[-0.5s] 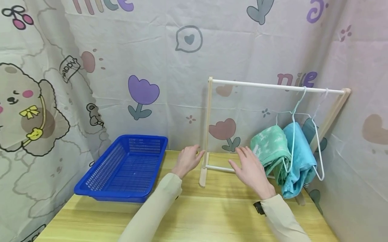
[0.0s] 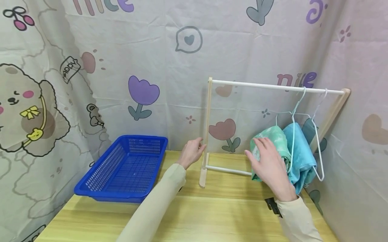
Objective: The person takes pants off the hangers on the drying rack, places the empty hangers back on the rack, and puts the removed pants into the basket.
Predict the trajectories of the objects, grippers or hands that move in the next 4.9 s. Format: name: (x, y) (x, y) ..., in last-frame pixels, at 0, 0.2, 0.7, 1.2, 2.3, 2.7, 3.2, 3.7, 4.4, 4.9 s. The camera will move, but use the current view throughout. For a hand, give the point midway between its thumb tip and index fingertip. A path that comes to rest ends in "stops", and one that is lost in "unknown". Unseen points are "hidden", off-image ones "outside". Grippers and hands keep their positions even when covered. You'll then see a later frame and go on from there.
green tie-dye pants: (274, 141) (274, 141) (274, 141) (267, 154) (250, 154) (246, 145) (247, 152) (243, 163) (238, 169) (230, 169)
light blue wire hanger: (293, 129) (293, 129) (293, 129) (290, 131) (270, 129) (270, 119) (271, 123) (263, 135) (255, 138) (249, 137)
left hand: (201, 143) (201, 141) (203, 140) (203, 139) (203, 135) (203, 135) (202, 136) (203, 142) (209, 160) (214, 163)
right hand: (248, 146) (259, 141) (289, 132) (283, 129) (266, 125) (267, 116) (268, 121) (261, 135) (252, 139) (245, 137)

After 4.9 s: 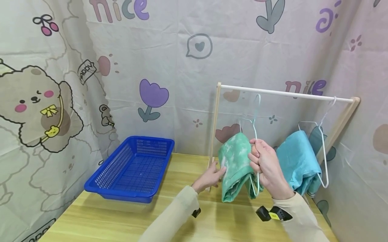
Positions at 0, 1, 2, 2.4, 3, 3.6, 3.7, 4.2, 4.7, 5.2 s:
green tie-dye pants: (237, 165) (236, 168) (236, 162) (238, 154) (241, 141) (235, 136) (233, 137) (219, 143) (200, 138) (178, 132)
light blue wire hanger: (255, 141) (259, 151) (267, 166) (267, 168) (267, 173) (269, 171) (268, 171) (264, 172) stops
left hand: (219, 166) (223, 170) (228, 151) (231, 142) (234, 132) (227, 125) (225, 126) (213, 130) (192, 119) (168, 111)
right hand: (252, 141) (255, 143) (267, 156) (269, 162) (265, 167) (265, 165) (266, 164) (264, 163) stops

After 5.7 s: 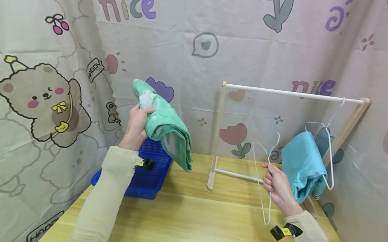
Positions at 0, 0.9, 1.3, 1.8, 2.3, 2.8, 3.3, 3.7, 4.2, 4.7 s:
green tie-dye pants: (165, 122) (146, 115) (148, 124) (146, 134) (147, 145) (143, 164) (143, 166) stops
light blue wire hanger: (267, 173) (261, 180) (257, 181) (257, 183) stops
left hand: (147, 102) (131, 105) (133, 114) (130, 127) (137, 130) (131, 165) (133, 177) (133, 180) (133, 186) (139, 176)
right hand: (264, 166) (258, 171) (254, 173) (254, 175) stops

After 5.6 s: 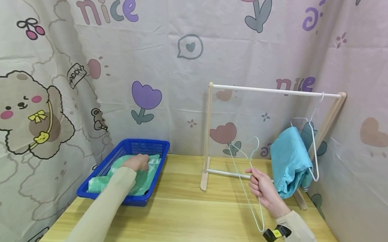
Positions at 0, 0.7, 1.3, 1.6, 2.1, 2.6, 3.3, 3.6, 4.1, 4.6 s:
light blue wire hanger: (250, 180) (251, 175) (247, 174) (248, 172) (249, 169) (250, 165) (251, 153) (253, 148) (262, 134) (263, 127)
left hand: (142, 167) (162, 158) (189, 150) (200, 146) (204, 135) stops
right hand: (247, 171) (248, 166) (245, 164) (245, 163) (246, 160) (247, 156) (250, 143) (251, 139) (260, 123) (261, 116)

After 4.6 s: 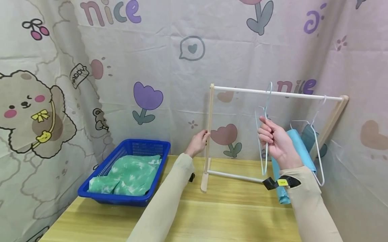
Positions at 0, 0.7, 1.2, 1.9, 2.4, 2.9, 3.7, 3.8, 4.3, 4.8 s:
turquoise blue pants: (301, 152) (301, 152) (301, 152) (301, 152) (301, 152) (301, 152) (301, 152) (283, 170) (279, 168) (276, 160)
light blue wire hanger: (264, 129) (259, 132) (255, 132) stops
white wire hanger: (314, 139) (314, 139) (314, 139) (314, 139) (314, 139) (314, 139) (313, 141) (313, 141) (310, 139) (305, 133)
right hand: (262, 118) (255, 121) (258, 129) (263, 141) (277, 144) (300, 144) (311, 147) (311, 148) (311, 147) (305, 145)

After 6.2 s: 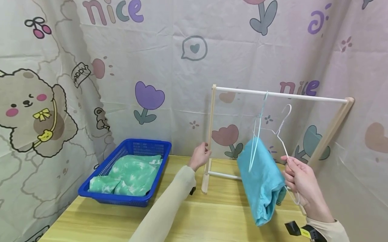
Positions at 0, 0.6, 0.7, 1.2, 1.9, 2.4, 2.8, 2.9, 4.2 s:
turquoise blue pants: (261, 179) (259, 179) (259, 178) (255, 177) (251, 172) (247, 167) (243, 164) (243, 163) (240, 143)
white wire hanger: (281, 149) (277, 147) (277, 146) (274, 144) (281, 147) (280, 153) (269, 156) (268, 158) (265, 172)
left hand: (206, 148) (223, 173) (230, 177) (238, 179) (234, 166) (228, 150) (227, 140) (227, 140) (223, 121)
right hand: (282, 159) (280, 156) (280, 155) (276, 153) (284, 155) (283, 160) (271, 163) (270, 165) (268, 178)

